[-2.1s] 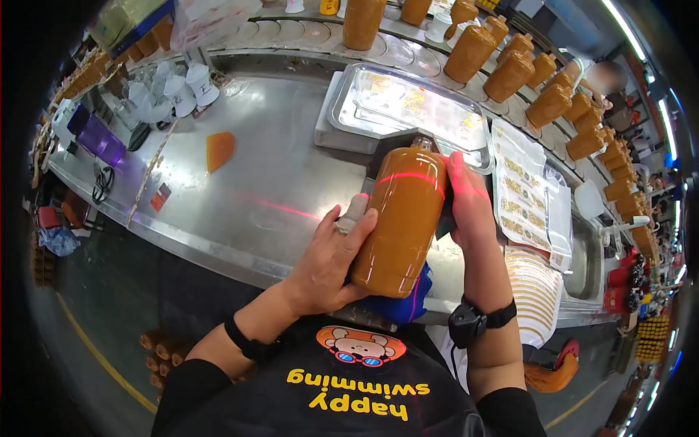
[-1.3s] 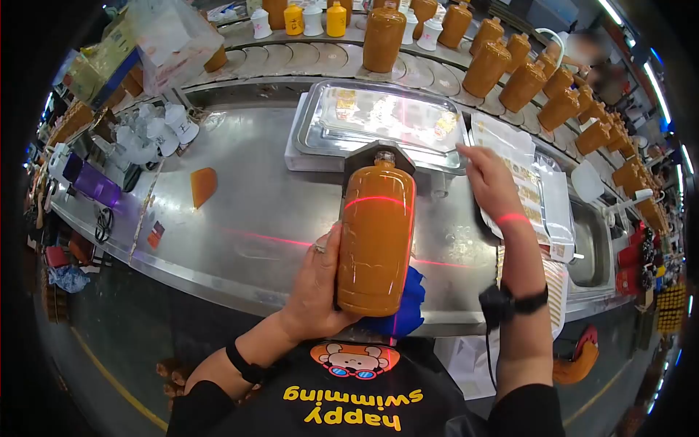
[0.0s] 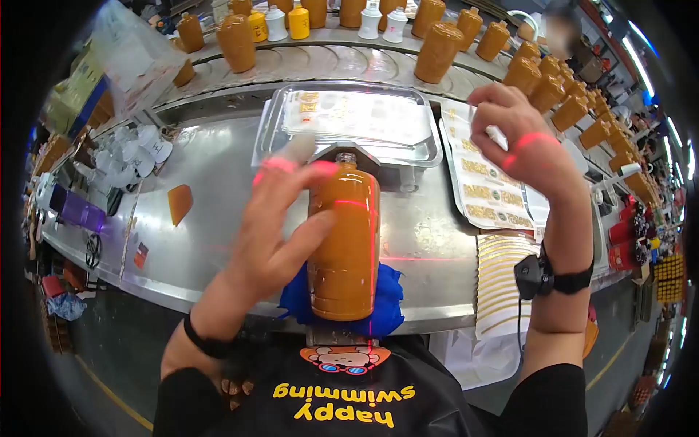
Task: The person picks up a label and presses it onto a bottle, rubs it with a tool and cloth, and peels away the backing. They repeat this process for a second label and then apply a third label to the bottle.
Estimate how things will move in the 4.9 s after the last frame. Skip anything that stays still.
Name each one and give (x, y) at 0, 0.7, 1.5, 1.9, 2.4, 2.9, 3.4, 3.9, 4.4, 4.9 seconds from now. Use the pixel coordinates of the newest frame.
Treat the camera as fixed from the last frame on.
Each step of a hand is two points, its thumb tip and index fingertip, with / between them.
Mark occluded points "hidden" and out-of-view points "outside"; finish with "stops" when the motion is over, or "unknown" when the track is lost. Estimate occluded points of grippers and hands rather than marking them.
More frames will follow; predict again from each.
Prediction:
gold Chinese-character label: (460, 115) (494, 124) (472, 164) (404, 216) (352, 236) stops
left hand: (329, 230)/(325, 175) (345, 200)/(337, 170) (326, 205)/(331, 184) (321, 216)/(316, 186) (316, 224)/(308, 182) (353, 258)/(307, 186) (347, 255)/(309, 189) (337, 246)/(309, 189) (340, 250)/(308, 187) (345, 254)/(309, 189)
right hand: (480, 137)/(485, 132) (512, 125)/(516, 132) (495, 163)/(508, 158) (437, 205)/(448, 194) (367, 207)/(373, 189) (353, 204)/(360, 182) (352, 204)/(361, 182) (351, 201)/(361, 183) stops

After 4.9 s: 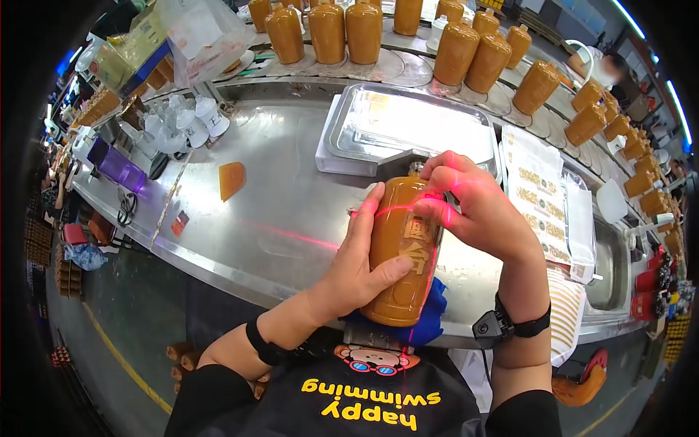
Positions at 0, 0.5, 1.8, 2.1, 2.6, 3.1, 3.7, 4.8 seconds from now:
green plastic scraper: hidden hidden (469, 225) (455, 228) (455, 233) (450, 247) (454, 230) (453, 232)
left hand: (409, 261)/(379, 191) (409, 257)/(378, 189) (403, 222)/(384, 179) (409, 215)/(391, 176) (413, 239)/(383, 179) (413, 254)/(380, 183) (409, 210)/(391, 173) (423, 234)/(444, 206)
right hand: (420, 209)/(438, 198) (419, 210)/(436, 199) (445, 225)/(460, 190) (433, 227)/(443, 192) (439, 239)/(445, 197) (423, 264)/(447, 198) (428, 230)/(444, 192) (425, 233)/(443, 193)

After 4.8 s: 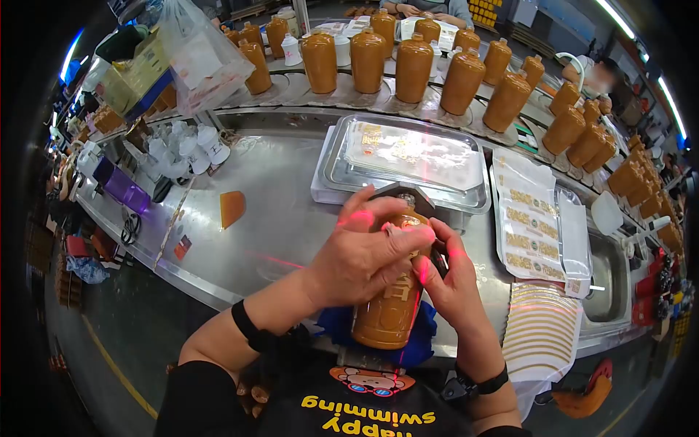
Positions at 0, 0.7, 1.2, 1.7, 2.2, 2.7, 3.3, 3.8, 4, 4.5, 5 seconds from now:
green plastic scraper: (439, 259) (442, 262) (458, 207) (445, 239) (419, 229) (460, 282) (468, 303) (420, 296) (448, 259) hidden hidden
left hand: (407, 263)/(426, 236) (392, 253)/(413, 229) (388, 277)/(418, 257) (393, 231)/(401, 195) (362, 239)/(363, 200) (400, 312)/(429, 262) (404, 308)/(423, 272) (393, 277)/(412, 234) (371, 290)/(376, 241) (350, 293)/(349, 263) (349, 286)/(347, 261)
right hand: (410, 261)/(430, 222) (419, 264)/(437, 225) (448, 193)/(449, 173) (435, 242)/(434, 219) (425, 235)/(425, 226) (456, 270)/(461, 268) (468, 292)/(470, 287) (418, 287)/(428, 270) (444, 262)/(453, 241) (553, 205)/(546, 195) (551, 188)/(558, 186)

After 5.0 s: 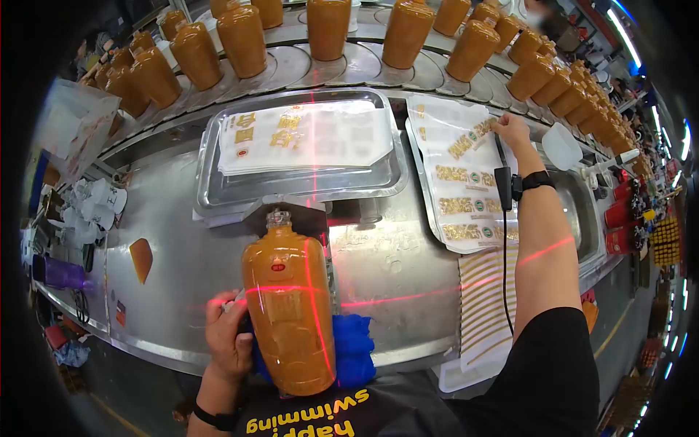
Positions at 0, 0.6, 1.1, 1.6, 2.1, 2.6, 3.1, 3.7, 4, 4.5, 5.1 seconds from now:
gold Chinese-character label: (284, 305) (284, 305) (284, 305) (284, 305) (284, 305) (284, 305) (284, 305) (291, 302) (291, 296) stops
gold band label with green emblem: (473, 137) (511, 139) (274, 395) (307, 362) (312, 355) (311, 352) (310, 349) (305, 355) (304, 352) stops
green plastic scraper: hidden hidden outside (405, 361) (402, 359) (397, 355) (390, 348) (346, 347) (343, 345) (344, 350) (360, 343)
left hand: (251, 336)/(247, 299) (224, 353)/(225, 322) (266, 421)/(266, 345) (271, 383)/(267, 379) (268, 364)/(262, 364) (267, 364)/(256, 364) (267, 362)/(256, 363) (269, 361)/(257, 361) (260, 356)/(242, 312) (282, 376)/(243, 301) (311, 371)/(239, 308)
right hand: (490, 127)/(498, 124) (526, 126)/(527, 123) outside (374, 358)/(379, 355) (372, 355)/(376, 354) (366, 350)/(373, 349) (365, 346)/(369, 345) (318, 362)/(326, 297) (317, 366)/(326, 295) (316, 376)/(325, 293) (332, 348)/(324, 315)

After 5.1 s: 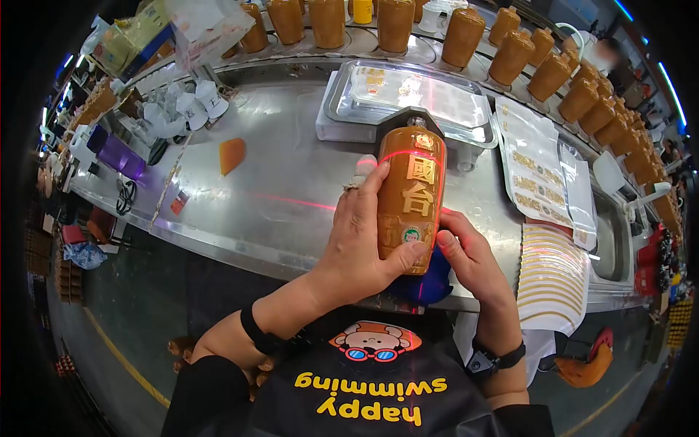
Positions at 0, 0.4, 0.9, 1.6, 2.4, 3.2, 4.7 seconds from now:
green plastic scraper: (457, 241) (461, 243) (481, 248) (456, 251) (456, 255) (461, 254) (456, 230)
left hand: (416, 248)/(379, 167) (415, 246)/(380, 168) (414, 242)/(380, 168) (389, 235)/(372, 171) (392, 246)/(372, 171) (390, 244)/(374, 172) (408, 278)/(379, 186)
right hand: (435, 237)/(429, 214) (441, 243)/(442, 237) (460, 244)/(464, 248) (434, 280)/(420, 254) (433, 282)/(420, 260) (438, 280)/(428, 254) (448, 232)/(456, 217)

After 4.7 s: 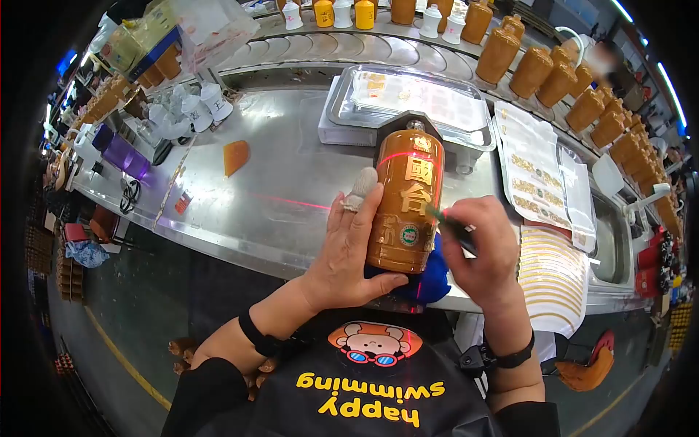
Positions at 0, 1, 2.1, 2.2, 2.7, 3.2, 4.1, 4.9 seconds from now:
gold Chinese-character label: (417, 177) (435, 180) (433, 182) (433, 180) (384, 181) (384, 183) (380, 176) (381, 177)
gold band label with green emblem: (408, 234) (404, 233) (403, 231) (412, 232) (392, 228) stops
green plastic scraper: (452, 227) (448, 253) (449, 249) (452, 248) hidden hidden (462, 217) (473, 231)
left hand: (406, 275)/(377, 185) (400, 232)/(370, 170) (396, 270)/(378, 204) (410, 267)/(395, 192) (397, 275)/(372, 194) unknown
right hand: (444, 229)/(451, 214) (448, 240)/(453, 234) (450, 234)/(452, 232) (453, 234)/(456, 230) (465, 236)/(448, 207) (437, 239)/(422, 203) (442, 244)/(431, 229) (466, 230)/(471, 201)

